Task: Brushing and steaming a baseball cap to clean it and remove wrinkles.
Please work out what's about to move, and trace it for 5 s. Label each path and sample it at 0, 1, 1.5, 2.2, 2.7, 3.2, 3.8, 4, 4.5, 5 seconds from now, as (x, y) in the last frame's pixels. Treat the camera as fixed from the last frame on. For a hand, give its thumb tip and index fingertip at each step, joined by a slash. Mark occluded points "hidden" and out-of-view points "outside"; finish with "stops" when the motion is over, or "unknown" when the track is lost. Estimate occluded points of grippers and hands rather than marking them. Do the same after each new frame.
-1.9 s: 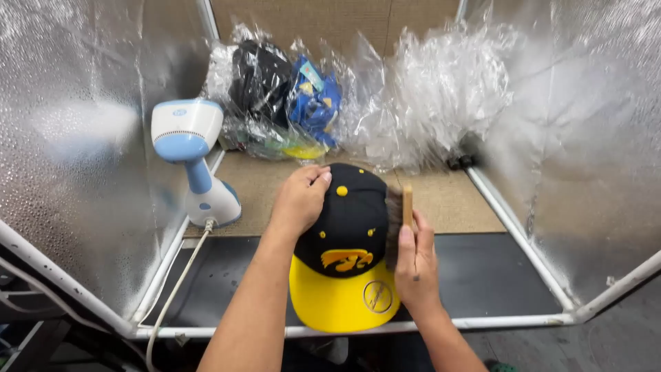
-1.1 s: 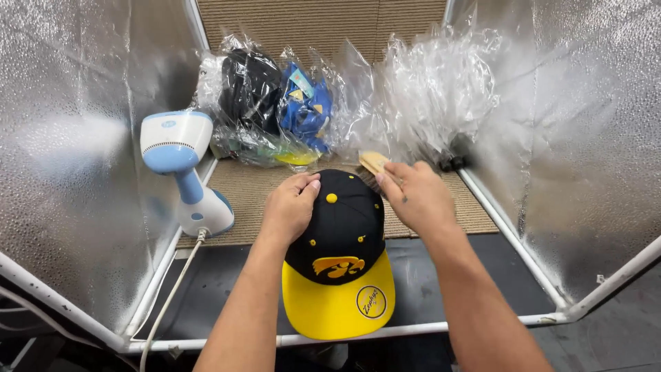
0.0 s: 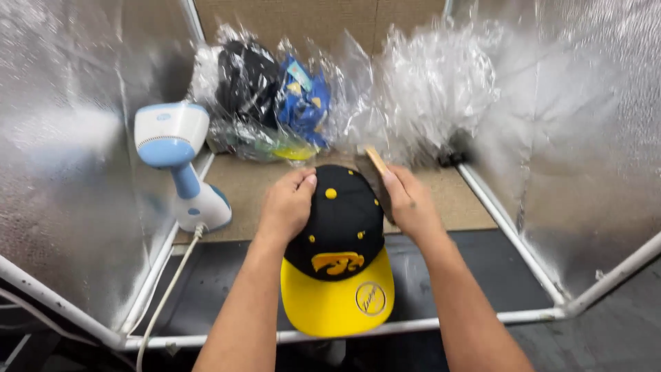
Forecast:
wooden bristle brush: (379, 179) (361, 152) (331, 163) (393, 236) (392, 191) (374, 161) (313, 156) (298, 153) (341, 159) (320, 175)
left hand: (311, 176)/(314, 170) (310, 178)/(314, 168) (310, 177)/(311, 167) (310, 178)/(312, 165) (310, 178)/(311, 166) (311, 173)/(300, 164) (311, 159)/(308, 154) (297, 155)/(288, 154) (338, 164)/(334, 156) (323, 193)/(315, 174)
right hand: (387, 171)/(381, 166) (367, 153)/(365, 153) (333, 159)/(330, 154) (391, 221)/(389, 230) (395, 192)/(399, 182) (375, 166)/(388, 162) (346, 198)/(368, 169) (349, 197)/(369, 169) (344, 199)/(365, 169) (355, 204)/(367, 171)

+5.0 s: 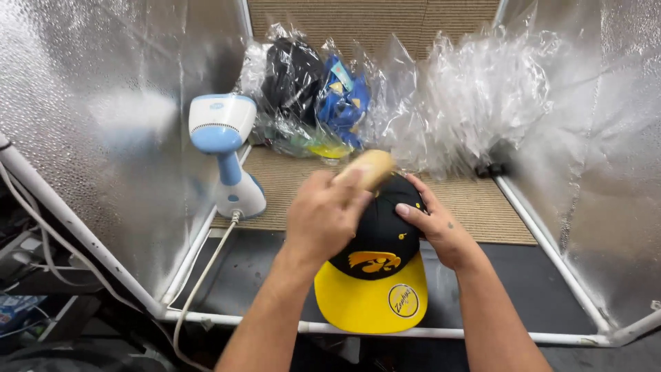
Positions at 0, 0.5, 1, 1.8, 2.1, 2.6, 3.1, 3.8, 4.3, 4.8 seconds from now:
black and yellow baseball cap: (372, 246) (372, 243) (370, 244) (370, 242) (371, 241) (371, 245) (371, 241) (369, 241) (388, 242) (402, 239)
wooden bristle brush: (365, 174) (306, 221) (316, 204) (348, 271) (350, 266) (313, 263) (331, 181) (263, 232) (301, 223) (303, 253)
left hand: (367, 192)/(360, 172) (308, 230)/(301, 230) (315, 226)/(302, 204) (312, 265)/(335, 249) (319, 285)/(331, 250) (283, 269)/(307, 250) (331, 206)/(306, 177) (271, 256)/(246, 224) (292, 223)/(300, 228) (304, 263)/(290, 248)
right hand: (396, 206)/(408, 175) (397, 206)/(410, 173) (375, 165)/(374, 171) (374, 169)/(376, 171) (374, 170)/(375, 171) (376, 170)/(375, 171) (379, 169)/(375, 167) (379, 167)/(375, 166) (418, 198)/(423, 184) (416, 180)/(404, 171)

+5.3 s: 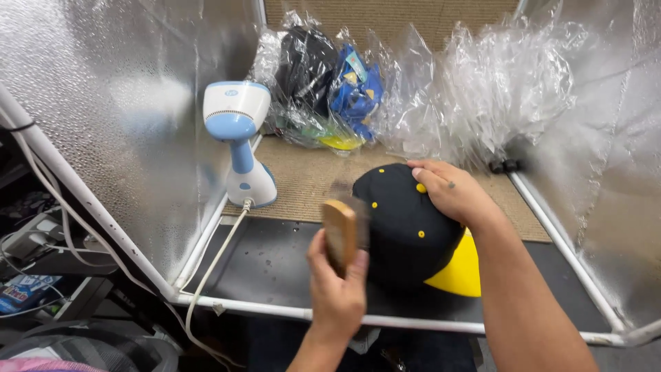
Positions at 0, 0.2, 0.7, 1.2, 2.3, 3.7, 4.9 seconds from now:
black and yellow baseball cap: (413, 229) (413, 228) (418, 229) (415, 231) (414, 230) (414, 230) (405, 218)
wooden bristle brush: (344, 234) (352, 228) (384, 210) (379, 176) (402, 161) (410, 175) (443, 241)
left hand: (361, 256)/(324, 231) (361, 251)/(331, 225) (389, 243)/(356, 203) (382, 195)/(361, 173) (403, 174)/(384, 159) (407, 192)/(391, 165) (440, 270)/(428, 223)
right hand: (421, 171)/(408, 166) (420, 171)/(407, 167) (420, 173)/(407, 167) (422, 165)/(408, 162) (425, 167)/(418, 165) (439, 169)/(425, 175) (434, 171)/(419, 170)

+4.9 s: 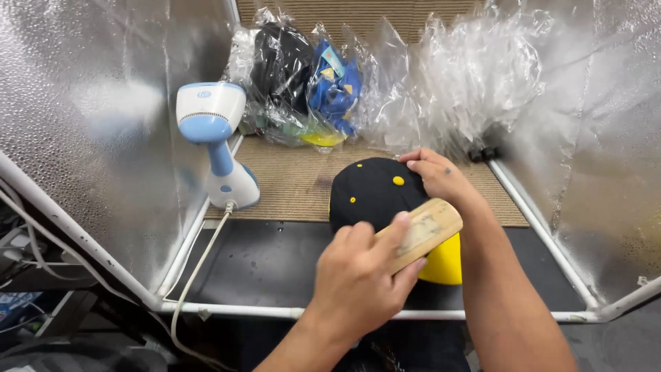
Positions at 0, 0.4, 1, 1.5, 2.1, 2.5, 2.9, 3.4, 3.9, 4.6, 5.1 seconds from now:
black and yellow baseball cap: (387, 212) (391, 221) (385, 225) (379, 223) (372, 239) (376, 232) (377, 230) (377, 231) (359, 233) (361, 231) (365, 235)
wooden bristle brush: (421, 232) (308, 193) (309, 181) (321, 176) (365, 194) (368, 166) (345, 165) (420, 175) (411, 173) (397, 280) (448, 203)
left hand: (420, 262)/(406, 216) (312, 200)/(293, 191) (303, 196)/(301, 185) (321, 187)/(306, 180) (362, 217)/(354, 176) (381, 232)/(358, 197) (380, 233)/(359, 197) (359, 188)/(349, 171) (339, 162)/(340, 155) (334, 162)/(340, 155) (324, 160)/(323, 161)
right hand: (413, 164)/(399, 164) (410, 163)/(400, 157) (421, 178)/(424, 166) (400, 175)/(408, 166) (381, 231)/(380, 183) (380, 173)/(374, 158) (357, 174)/(348, 157) (432, 162)/(424, 168) (415, 168)/(417, 174) (412, 305)/(413, 279) (458, 196)/(462, 202)

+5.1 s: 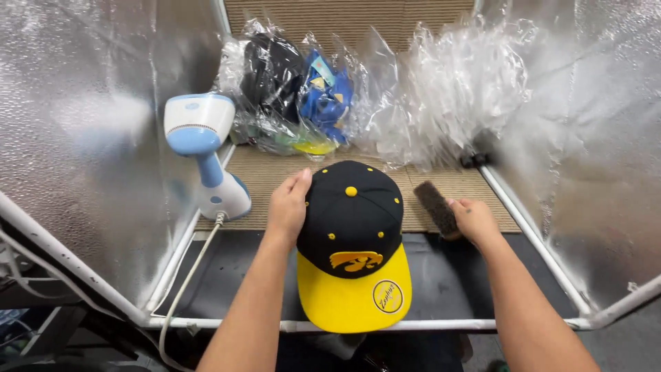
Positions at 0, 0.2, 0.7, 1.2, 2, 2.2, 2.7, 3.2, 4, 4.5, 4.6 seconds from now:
black and yellow baseball cap: (352, 244) (351, 241) (376, 221) (372, 219) (372, 215) (371, 218) (385, 222) (374, 242) (370, 224) stops
white and blue handheld steamer: (206, 156) (206, 156) (206, 156) (206, 156) (214, 153) (220, 177) (264, 207) (297, 187) (275, 150) (253, 156) (261, 153)
left hand: (310, 170)/(310, 171) (296, 186)/(305, 188) (350, 234)/(305, 209) (301, 223)/(281, 207) (224, 150)/(198, 132) (255, 167)/(223, 146) (306, 201)/(300, 191) (337, 189)/(338, 188) (298, 164)/(295, 147) (281, 172)/(276, 154) (287, 169)/(284, 152)
right hand: (447, 201)/(451, 207) (437, 189)/(441, 195) (388, 159)/(377, 161) (382, 160)/(375, 158) (373, 164)/(377, 159) (377, 148)/(374, 158) (373, 156)/(381, 172) (376, 158)/(376, 170) (374, 155)/(371, 172) stops

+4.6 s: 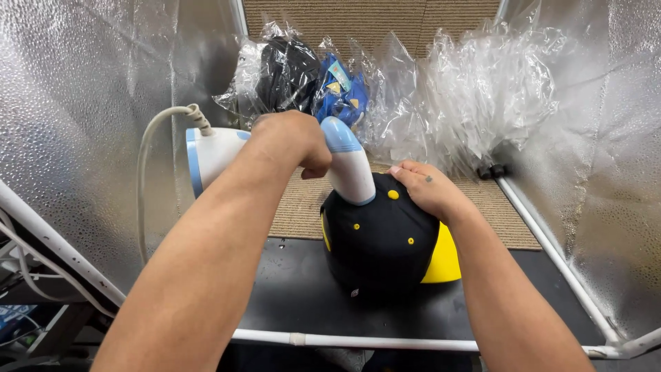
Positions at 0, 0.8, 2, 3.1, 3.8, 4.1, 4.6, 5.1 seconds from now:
black and yellow baseball cap: (385, 238) (386, 238) (398, 244) (383, 228) (386, 224) (381, 241) (380, 224) (376, 219)
white and blue handheld steamer: (279, 160) (272, 168) (285, 213) (312, 222) (270, 243) (308, 199) (280, 188) (279, 185)
left hand: (305, 179)/(301, 160) (298, 186)/(292, 166) (338, 218)/(324, 208) (336, 220)/(321, 198) (305, 233)/(281, 222) (361, 187)/(350, 188) (324, 183)/(307, 172) (298, 175)/(289, 170)
right hand: (393, 168)/(389, 185) (393, 168)/(390, 184) (393, 170)/(391, 182) (411, 154)/(397, 158) (380, 157)/(373, 157) (382, 152)/(372, 153) (388, 157)/(379, 159) (422, 153)/(423, 157)

